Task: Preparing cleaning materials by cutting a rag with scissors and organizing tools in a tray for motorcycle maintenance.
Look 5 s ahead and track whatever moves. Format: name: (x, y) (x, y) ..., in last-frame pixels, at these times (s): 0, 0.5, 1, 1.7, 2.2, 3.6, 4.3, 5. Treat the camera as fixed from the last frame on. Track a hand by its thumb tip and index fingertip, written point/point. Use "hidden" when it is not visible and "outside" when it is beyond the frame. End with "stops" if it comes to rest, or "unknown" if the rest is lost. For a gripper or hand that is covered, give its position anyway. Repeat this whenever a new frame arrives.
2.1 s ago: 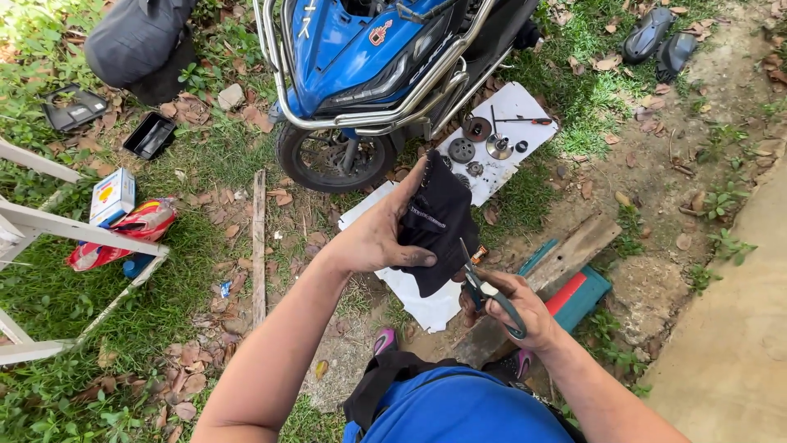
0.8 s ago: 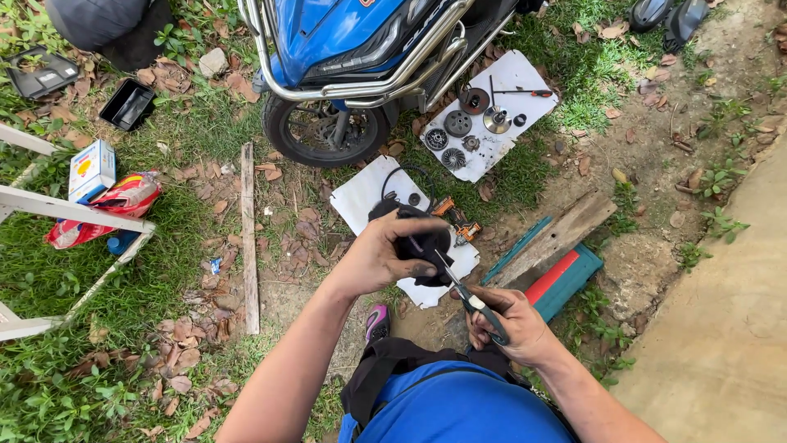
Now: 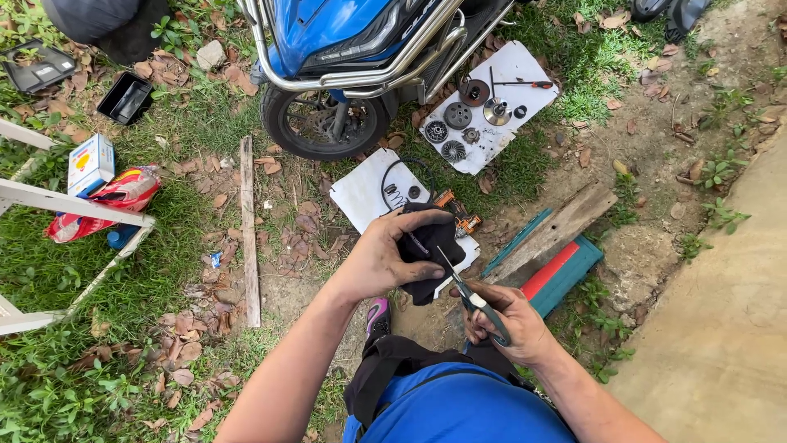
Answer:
black cloth rag: (429, 250) (433, 247) (432, 239) (435, 240) (435, 235) (439, 233) (435, 239) (442, 232)
scissors with dark green handles: (472, 297) (467, 288) (467, 287) (469, 278) (468, 275) (469, 269) (461, 272) (460, 270)
left hand: (445, 272)/(450, 221) (453, 279)/(456, 217) (449, 269)/(456, 210) (440, 239)/(451, 208) (453, 255)/(456, 201) (459, 252)/(464, 196) (437, 236)/(452, 211) (442, 264)/(460, 202)
right hand: (478, 316)/(454, 289) (472, 308)/(463, 281) (472, 307)/(452, 287) (472, 298)/(461, 279) (467, 295)/(460, 267) (465, 292)/(458, 266) (463, 290)/(442, 274) (466, 290)/(443, 266)

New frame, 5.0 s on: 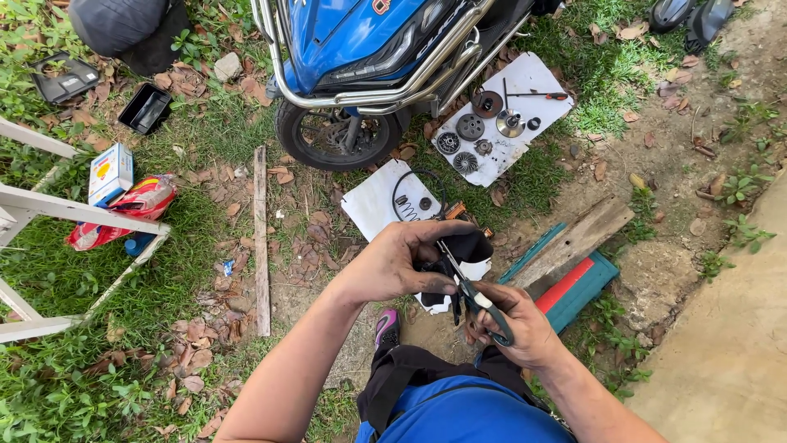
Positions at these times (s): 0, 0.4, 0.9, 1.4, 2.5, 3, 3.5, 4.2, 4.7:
black cloth rag: (457, 258) (457, 277) (446, 280) (425, 216) (502, 165) (523, 153) (511, 162) (400, 216) (439, 221)
scissors with dark green handles: (475, 294) (474, 308) (548, 273) (571, 161) outside outside (684, 154) (483, 181) (484, 218)
left hand: (457, 292)/(477, 229) (447, 312)/(482, 258) (435, 298)/(468, 237) (332, 167)/(316, 130) (320, 106)/(303, 95) (304, 95)/(319, 81) (442, 81)/(432, 87) (397, 177)/(405, 151) (448, 171)/(453, 152)
right hand: (481, 317)/(457, 289) (488, 332)/(459, 310) (560, 305)/(515, 262) (552, 171)/(583, 152) (760, 113)/outside outside (776, 148)/(763, 153) (466, 201)/(480, 163) (472, 228)/(485, 195)

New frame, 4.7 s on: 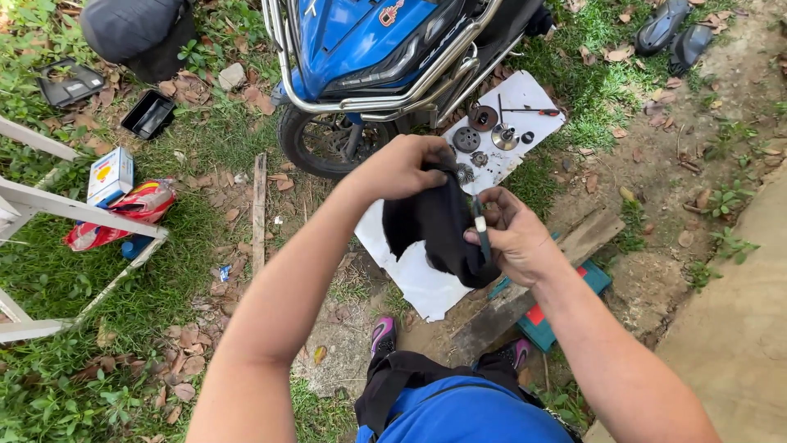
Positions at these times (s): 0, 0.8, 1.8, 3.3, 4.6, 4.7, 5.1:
black cloth rag: (437, 228) (434, 259) (424, 260) (451, 230) (451, 233) (453, 234) (447, 261)
scissors with dark green handles: (481, 225) (483, 246) (484, 305) (462, 279) (479, 275) (483, 279) (536, 303)
left hand: (445, 178)/(450, 160) (437, 271)/(437, 266) (418, 271)/(425, 246) (447, 269)/(453, 222) (459, 272)/(469, 241) (464, 273)/(466, 237) (435, 274)/(463, 217)
right hand: (469, 236)/(481, 203) (468, 248)/(488, 246) (475, 304)/(475, 306) (474, 271)/(435, 289) (494, 265)/(463, 284) (496, 266)/(466, 285) (517, 315)/(502, 298)

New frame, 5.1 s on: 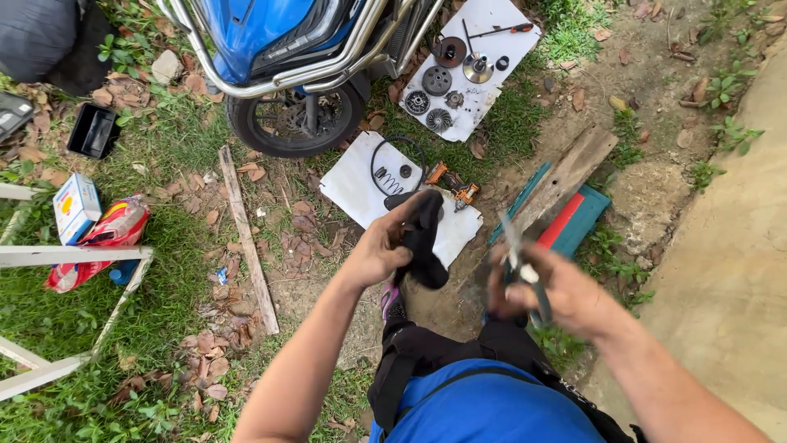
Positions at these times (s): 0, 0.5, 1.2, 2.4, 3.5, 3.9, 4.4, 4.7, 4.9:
black cloth rag: (421, 240) (413, 256) (436, 222) (441, 264) (477, 255) (508, 226) (578, 150) (580, 108) (619, 131)
scissors with dark green handles: (521, 268) (465, 170) (477, 178) (508, 275) (757, 290) (710, 253) (646, 113) (712, 13) outside
left hand: (410, 256)/(429, 188) (410, 231)/(436, 166) (437, 190)/(424, 202) (370, 137)/(362, 146) (168, 143)/(178, 135) (395, 22)/(382, 17) outside (523, 206)/(511, 143) (484, 195)/(528, 160)
right hand: (502, 288)/(487, 268) (428, 199)/(439, 158) (451, 194)/(469, 157) (481, 292)/(487, 255) (732, 309)/(721, 275) (692, 256)/(702, 236) (593, 130)/(626, 112) (618, 78)/(628, 68) (686, 37)/(643, 54)

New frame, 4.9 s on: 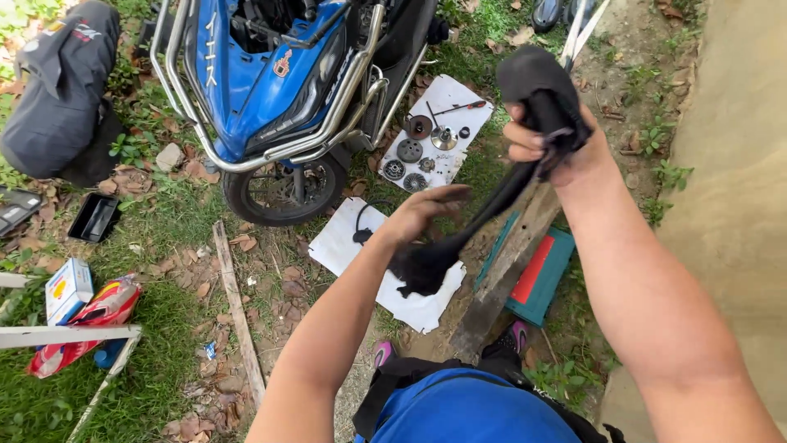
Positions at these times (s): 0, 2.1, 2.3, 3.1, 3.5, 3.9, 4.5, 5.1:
black cloth rag: (523, 154) (584, 273) (692, 213) (705, 244) (632, 226) (551, 290) (487, 211) (511, 295)
scissors with dark green handles: (569, 59) hidden outside outside (764, 107) (617, 264) (531, 285) (542, 287)
left hand: (441, 221)/(475, 191) (402, 239)/(409, 233) (526, 268)/(534, 228) (549, 282)/(563, 281) (508, 288)/(555, 296) (502, 249)/(529, 223) (501, 261)/(521, 226) (516, 274)/(542, 246)

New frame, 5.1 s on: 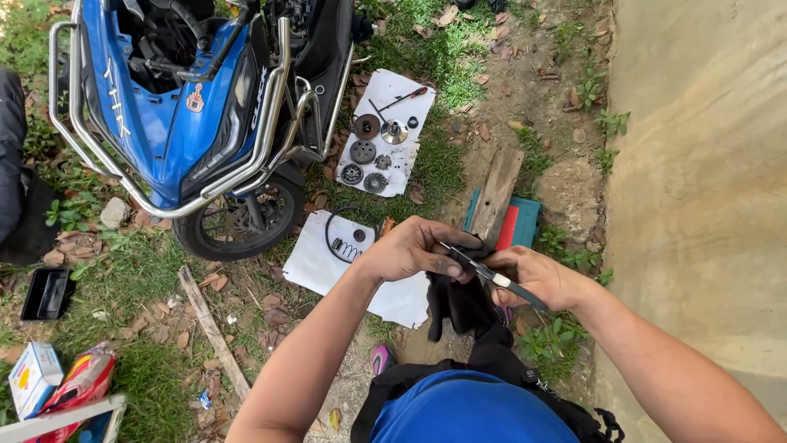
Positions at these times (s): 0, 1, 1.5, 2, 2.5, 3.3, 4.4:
black cloth rag: (460, 295) (437, 270) (426, 291) (386, 259) (400, 300) (403, 282) (358, 329)
scissors with dark green handles: (494, 276) (467, 272) (456, 272) (448, 268) (473, 181) (493, 266) (402, 324)
left hand: (460, 274)/(479, 241) (455, 277)/(468, 247) (452, 282)/(465, 249) (404, 303)/(415, 270) (353, 351)/(351, 341) (401, 304)/(407, 287) (366, 354)/(371, 342)
right hand: (488, 297)/(488, 273) (457, 292)/(459, 286) (440, 292)/(453, 291) (434, 286)/(428, 249) (446, 202)/(453, 188) (466, 280)/(479, 256) (395, 338)/(402, 321)

